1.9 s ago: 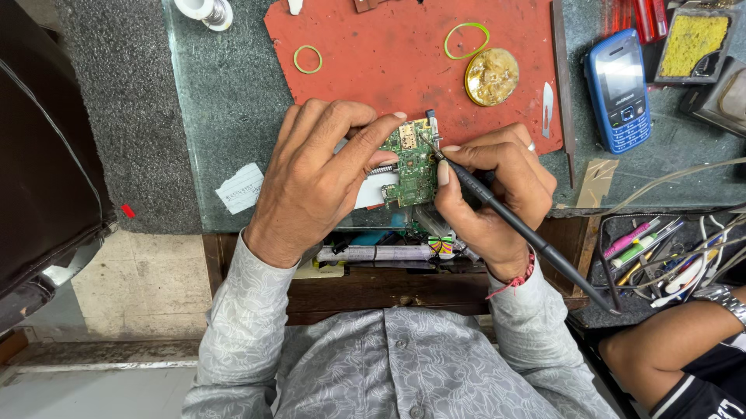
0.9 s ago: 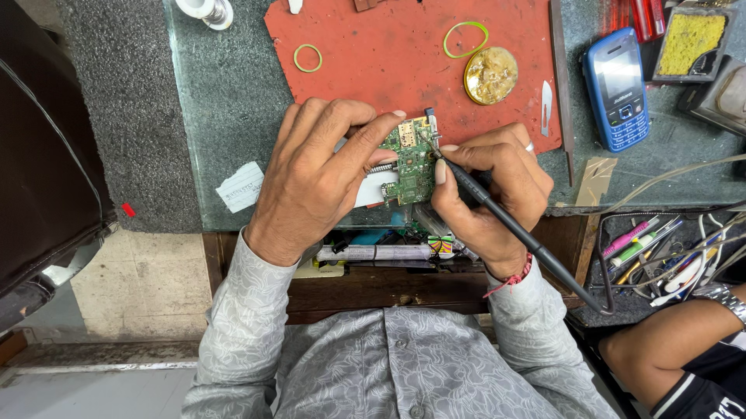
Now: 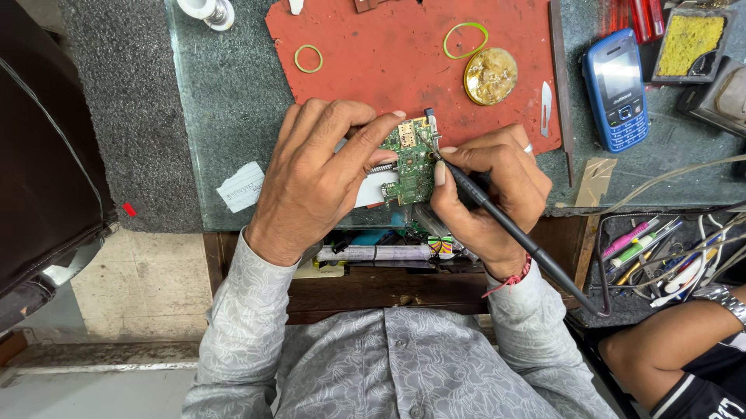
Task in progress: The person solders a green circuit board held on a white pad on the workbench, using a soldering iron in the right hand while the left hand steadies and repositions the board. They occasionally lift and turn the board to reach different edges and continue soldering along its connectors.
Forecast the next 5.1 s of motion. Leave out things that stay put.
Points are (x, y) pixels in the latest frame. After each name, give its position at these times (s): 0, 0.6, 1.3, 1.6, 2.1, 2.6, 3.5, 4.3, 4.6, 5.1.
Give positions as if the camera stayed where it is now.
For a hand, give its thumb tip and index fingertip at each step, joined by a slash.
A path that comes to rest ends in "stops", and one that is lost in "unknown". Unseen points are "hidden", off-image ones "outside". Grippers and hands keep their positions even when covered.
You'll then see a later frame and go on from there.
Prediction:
black soldering iron: (506, 221) (504, 222) (504, 223) (503, 222) (504, 223) (505, 223) (504, 222) (504, 231) (490, 238) (489, 237)
left hand: (395, 162)/(398, 114) (395, 162)/(397, 115) (394, 163)/(396, 115) (394, 162)/(396, 114) (393, 163)/(398, 115) (394, 163)/(397, 114) (395, 163)/(397, 115) (382, 147)/(386, 105) stops
right hand: (439, 164)/(456, 158) (436, 164)/(456, 159) (438, 163)/(455, 157) (437, 163)/(456, 157) (438, 164)/(455, 157) (439, 164)/(456, 160) (437, 164)/(455, 158) (437, 173)/(455, 167) (424, 175)/(440, 169) (421, 174)/(440, 165)

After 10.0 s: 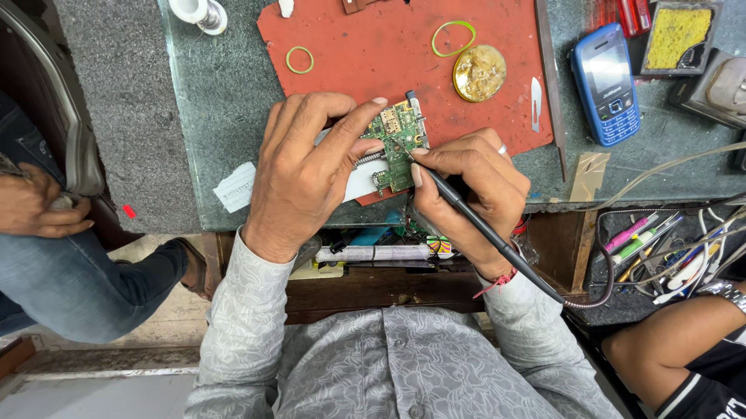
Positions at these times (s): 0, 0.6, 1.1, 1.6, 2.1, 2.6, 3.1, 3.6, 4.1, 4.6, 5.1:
black soldering iron: (478, 221) (480, 222) (481, 223) (506, 217) (552, 201) (544, 214) (562, 201) (553, 181) (568, 186) (544, 169) (528, 177)
green circuit board: (395, 141) (395, 141) (396, 141) (399, 148) (409, 159) (399, 159) (373, 186) (374, 176) (366, 142) (360, 115) (359, 125)
white board holder with spring screw: (360, 168) (360, 166) (360, 168) (362, 173) (360, 174) (356, 168) (364, 147) (379, 131) (411, 103) (411, 79) (414, 94)
left hand: (375, 144)/(378, 102) (373, 144)/(379, 99) (375, 144)/(378, 102) (374, 148)/(374, 103) (372, 194)/(367, 168) (342, 170)/(366, 156) (393, 195)/(347, 113) (397, 203)/(367, 103) (359, 171)/(428, 86) (391, 82)/(360, 59) (401, 80)/(424, 48)
right hand: (414, 169)/(423, 154) (417, 167)/(427, 154) (416, 168)/(427, 156) (457, 146)/(462, 140) (502, 125)/(507, 109) (488, 139)/(494, 126) (505, 121)/(506, 119) (505, 113)/(501, 132) (516, 113)/(503, 113) (453, 148)/(458, 137) (439, 161)/(442, 149)

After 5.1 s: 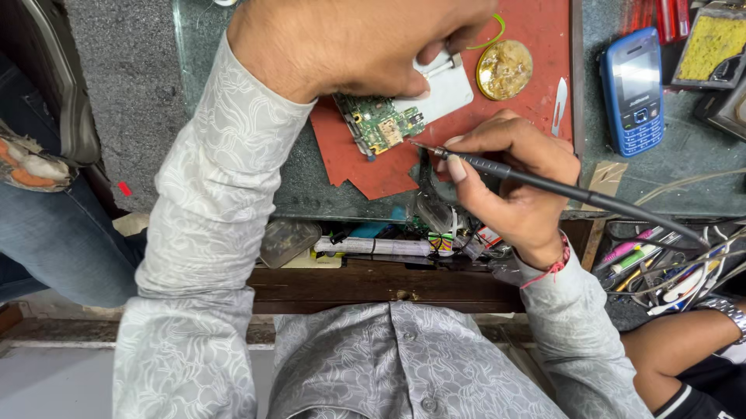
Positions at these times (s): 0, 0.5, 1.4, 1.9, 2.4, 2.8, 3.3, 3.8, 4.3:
black soldering iron: (548, 185) (525, 196) (524, 203) (528, 207) (525, 208) (523, 209) stops
white board holder with spring screw: (434, 87) (430, 91) (416, 82) (423, 87) stops
left hand: (421, 71)/(450, 39) (427, 81)/(465, 45) (380, 94)/(371, 30) (395, 105)/(387, 37) (390, 102)/(379, 35) (393, 102)/(383, 32) (391, 102)/(380, 36) stops
right hand: (455, 160)/(460, 148) (441, 163)/(448, 146) (440, 168)/(449, 152) (442, 169)/(452, 156) (437, 168)/(447, 155) stops

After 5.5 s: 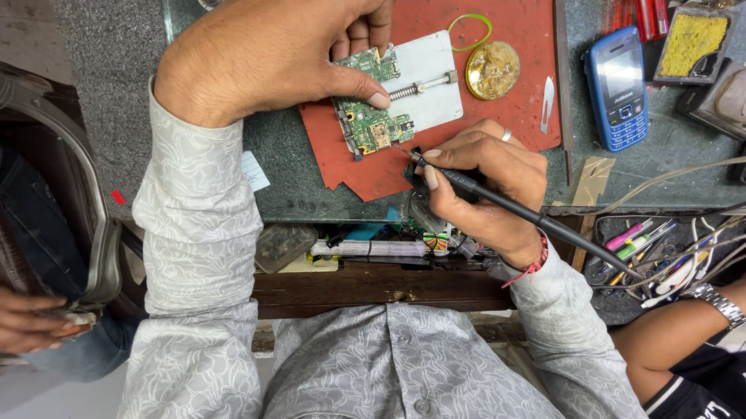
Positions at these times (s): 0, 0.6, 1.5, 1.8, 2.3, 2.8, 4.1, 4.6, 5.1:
right hand: (429, 170)/(440, 160) (428, 170)/(437, 157) (426, 169)/(437, 156) (428, 169)/(438, 156) (426, 168)/(436, 153) (426, 166)/(436, 153) (424, 160)/(433, 144) stops

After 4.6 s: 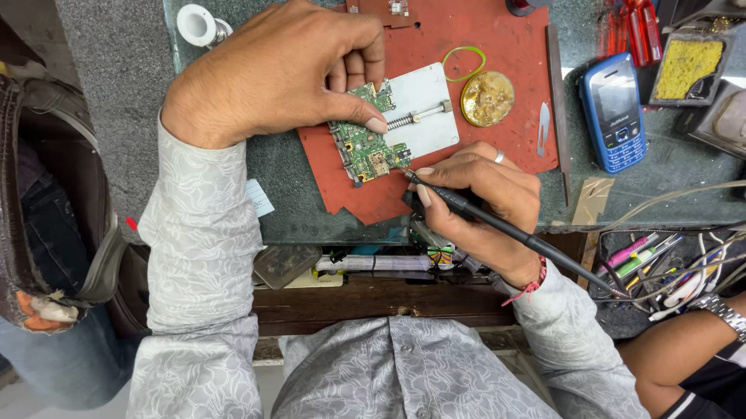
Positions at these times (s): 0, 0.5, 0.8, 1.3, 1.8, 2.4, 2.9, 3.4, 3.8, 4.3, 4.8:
black soldering iron: (504, 226) (505, 229) (503, 227) (507, 228) (509, 230) (508, 230) (504, 232) (508, 229) (521, 221) (603, 235) (568, 238)
green circuit board: (361, 139) (361, 140) (361, 139) (361, 138) (361, 140) (361, 139) (361, 142) (361, 141) (361, 145) (371, 174) (365, 171)
white board holder with spring screw: (411, 116) (412, 117) (412, 118) (411, 118) (412, 119) (412, 120) (411, 121) (408, 122) (408, 129) (417, 160) (415, 155)
left hand: (376, 128)/(361, 78) (378, 128)/(361, 78) (380, 128)/(363, 75) (380, 128)/(363, 75) (382, 130)/(365, 75) (380, 130)/(361, 75) (378, 130)/(363, 77) (381, 125)/(366, 79) (396, 103)/(368, 78) (375, 123)/(366, 112) (326, 123)/(334, 105)
right hand: (422, 189)/(429, 174) (423, 188)/(429, 175) (423, 187)/(429, 175) (425, 191)/(431, 181) (426, 190)/(431, 180) (423, 193)/(432, 180) (422, 194)/(431, 181) (426, 191)/(434, 181) (460, 171)/(464, 161) (561, 163)/(570, 140) (506, 180)/(510, 161)

